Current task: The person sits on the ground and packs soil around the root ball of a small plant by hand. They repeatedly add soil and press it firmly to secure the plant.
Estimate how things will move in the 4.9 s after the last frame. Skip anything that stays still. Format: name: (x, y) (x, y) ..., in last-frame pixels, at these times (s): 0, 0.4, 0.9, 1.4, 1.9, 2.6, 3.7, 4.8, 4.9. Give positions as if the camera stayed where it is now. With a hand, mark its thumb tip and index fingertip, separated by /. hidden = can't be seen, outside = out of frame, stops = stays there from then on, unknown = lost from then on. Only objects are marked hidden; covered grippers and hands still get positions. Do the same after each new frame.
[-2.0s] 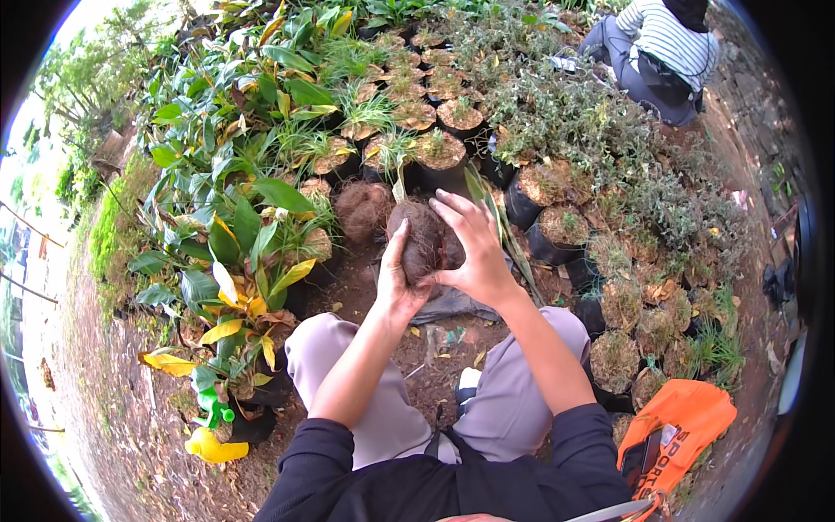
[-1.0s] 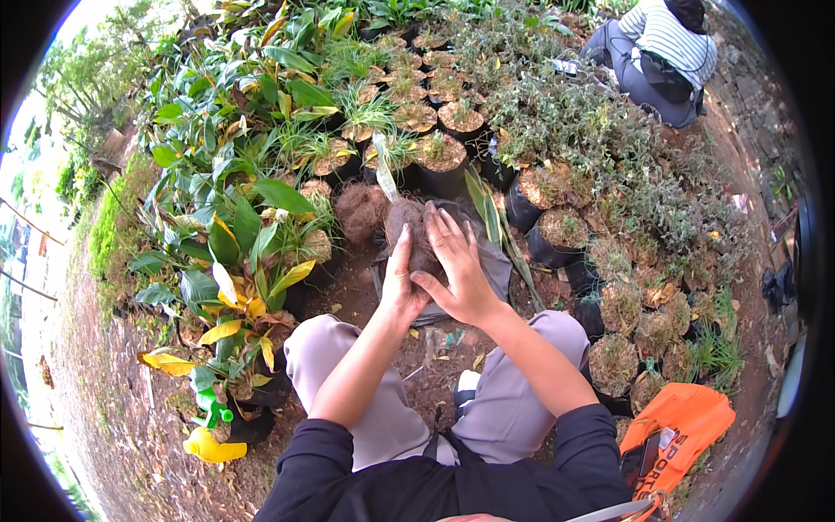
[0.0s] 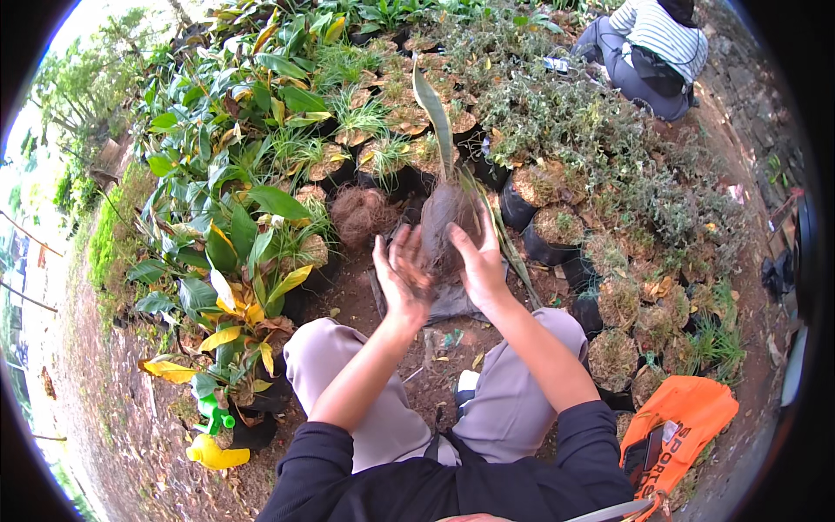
snake plant with soil root ball: (447, 224) (424, 233) (423, 240) (419, 242) (421, 237) (423, 240) (398, 234) (421, 226) (424, 225)
left hand: (373, 234)/(410, 223) (378, 229)/(419, 210) (391, 229)/(428, 215) (389, 223)/(422, 213) (390, 224)/(416, 216) (377, 224)/(424, 214) (361, 223)/(400, 206) (379, 255)/(379, 211) (360, 240)/(373, 206)
right hand: (450, 227)/(467, 192) (412, 259)/(446, 206) (407, 270)/(438, 208) (410, 288)/(431, 208) (413, 269)/(438, 203) (413, 269)/(443, 209) (415, 285)/(428, 252) (420, 256)/(439, 214) (423, 258)/(443, 212)

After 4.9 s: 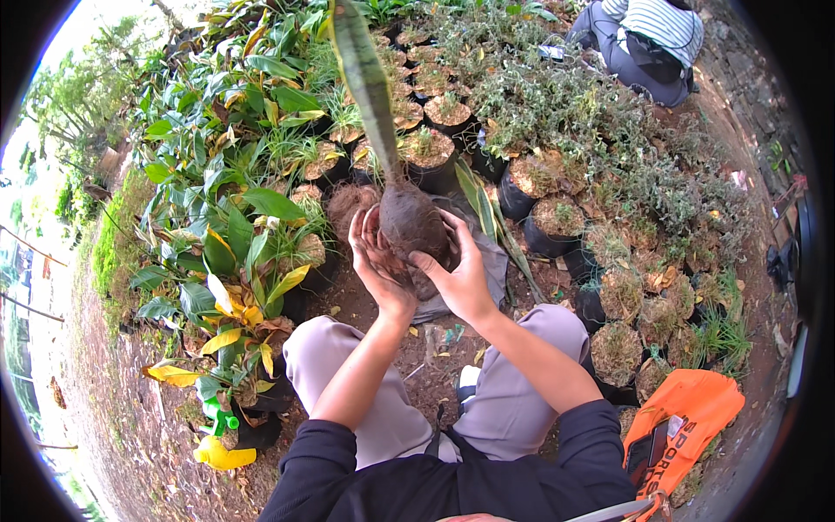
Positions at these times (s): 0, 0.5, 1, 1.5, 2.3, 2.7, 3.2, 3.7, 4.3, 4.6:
snake plant with soil root ball: (412, 223) (388, 238) (374, 240) (372, 238) (397, 245) (400, 244) (406, 243) (403, 241) (410, 246) (418, 223)
left hand: (348, 241)/(362, 205) (364, 232)/(392, 211) (347, 229)/(376, 210) (334, 221)/(371, 210) (372, 225)/(404, 216) (375, 224)/(406, 215) (373, 225)/(406, 212) (354, 230)/(401, 212) (384, 233)/(418, 215) (359, 230)/(398, 204)
right hand: (411, 257)/(432, 209) (396, 279)/(416, 216) (390, 291)/(416, 223) (394, 286)/(407, 215) (401, 285)/(413, 203) (401, 284)/(414, 206) (401, 279)/(413, 209) (397, 275)/(420, 205) (404, 280)/(417, 212) (407, 257)/(439, 195)

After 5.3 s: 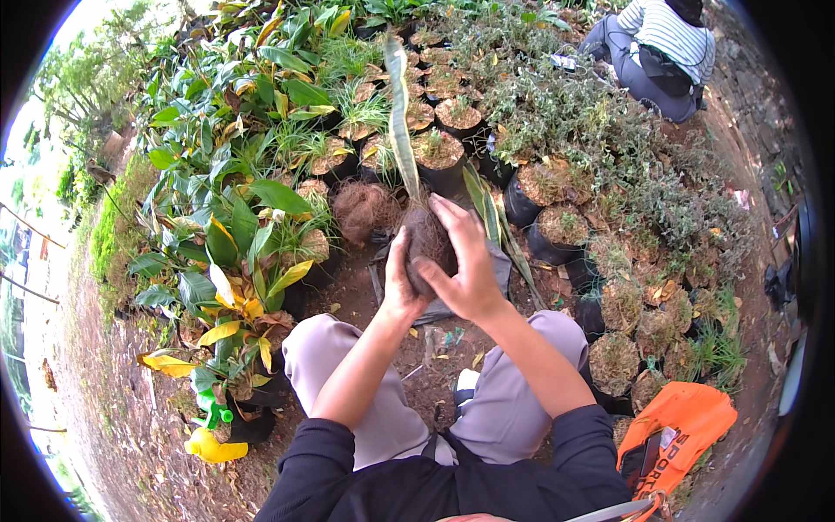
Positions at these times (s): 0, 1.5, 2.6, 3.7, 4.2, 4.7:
snake plant with soil root ball: (425, 239) (415, 234) (426, 244) (430, 236) (454, 215) (423, 238)
left hand: (396, 228)/(429, 212) (415, 231)/(415, 213) (412, 233)/(432, 220) (409, 227)/(438, 216) (416, 230)/(420, 200) (405, 225)/(427, 213)
right hand: (412, 269)/(441, 203) (417, 264)/(448, 205) (419, 269)/(443, 209) (416, 269)/(441, 208) (433, 238)/(475, 190) (416, 270)/(445, 208)

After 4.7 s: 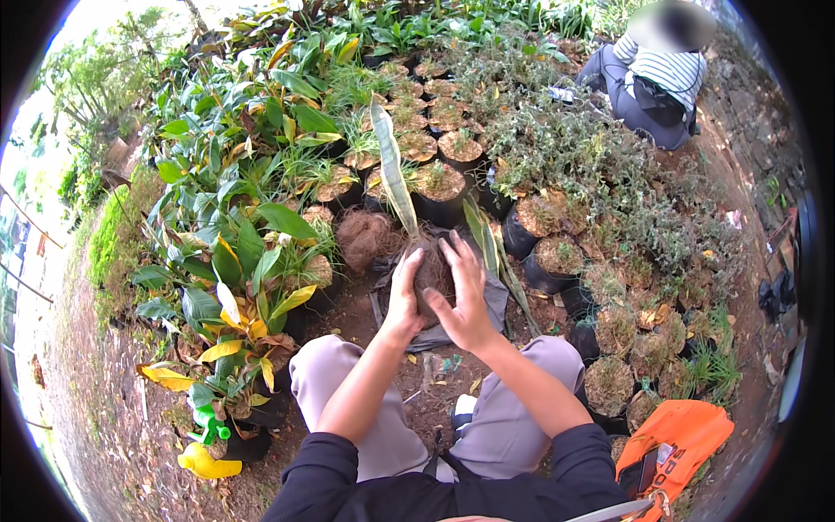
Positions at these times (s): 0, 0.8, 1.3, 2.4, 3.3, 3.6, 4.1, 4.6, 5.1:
snake plant with soil root ball: (428, 268) (434, 275) (422, 276) (407, 271) (381, 270) (380, 271) (383, 273) (410, 274) (424, 276)
left hand: (410, 254)/(431, 244) (411, 260)/(441, 243) (406, 248)/(433, 243) (391, 246)/(408, 243) (355, 249)/(387, 247) (353, 249)/(386, 246) (360, 251)/(390, 252) (393, 255)/(411, 249) (411, 256)/(428, 250)
right hand: (422, 298)/(450, 239) (443, 293)/(460, 230) (419, 301)/(439, 238) (423, 305)/(430, 255) (399, 324)/(404, 275) (402, 320)/(404, 270) (401, 323)/(396, 281) (406, 305)/(412, 257) (419, 296)/(439, 232)

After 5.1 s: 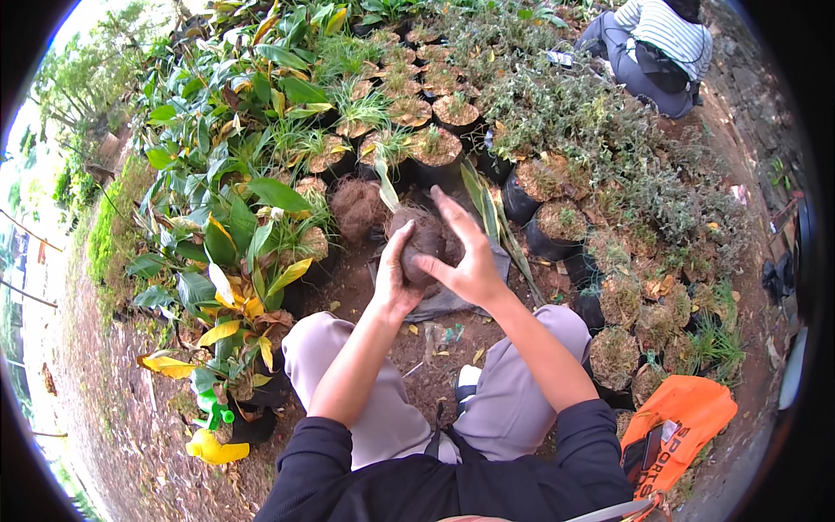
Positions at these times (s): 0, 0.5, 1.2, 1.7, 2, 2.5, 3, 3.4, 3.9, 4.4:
snake plant with soil root ball: (419, 243) (415, 240) (449, 224) (428, 237) (420, 237) (444, 220) (422, 238) (412, 237) stops
left hand: (405, 222)/(423, 215) (396, 224)/(427, 212) (374, 233)/(414, 221) (377, 225)/(427, 208) (387, 223)/(422, 206) (361, 226)/(401, 203) (397, 223)/(433, 211) (377, 211)/(418, 202) (405, 223)/(424, 215) (400, 222)/(415, 216)
right hand: (414, 264)/(433, 196) (410, 273)/(434, 212) (437, 236)/(459, 190) (413, 269)/(447, 202) (412, 262)/(437, 202) (427, 254)/(462, 199) (411, 268)/(445, 203) (429, 270)/(435, 208) (420, 279)/(425, 216) (419, 270)/(428, 216)

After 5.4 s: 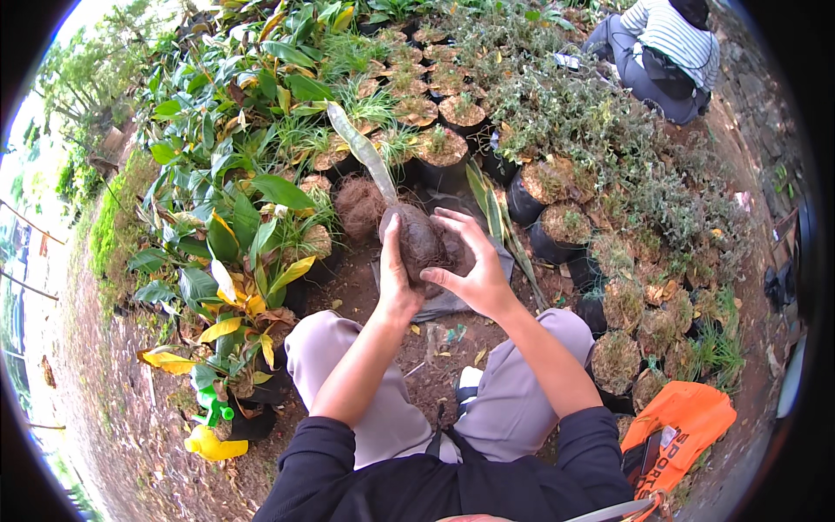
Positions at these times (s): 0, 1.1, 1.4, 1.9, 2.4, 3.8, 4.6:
snake plant with soil root ball: (412, 240) (443, 222) (415, 237) (420, 238) (427, 237) (406, 239) (420, 235)
left hand: (388, 219)/(418, 212) (376, 225)/(406, 198) (370, 228)/(417, 201) (394, 223)/(424, 212) (371, 232)/(414, 213) (371, 216)/(410, 210) (387, 219)/(425, 208)
right hand: (423, 274)/(436, 220) (442, 241)/(454, 206) (415, 272)/(443, 215) (425, 256)/(437, 205) (408, 276)/(447, 205) (429, 281)/(430, 211) (423, 277)/(427, 217)

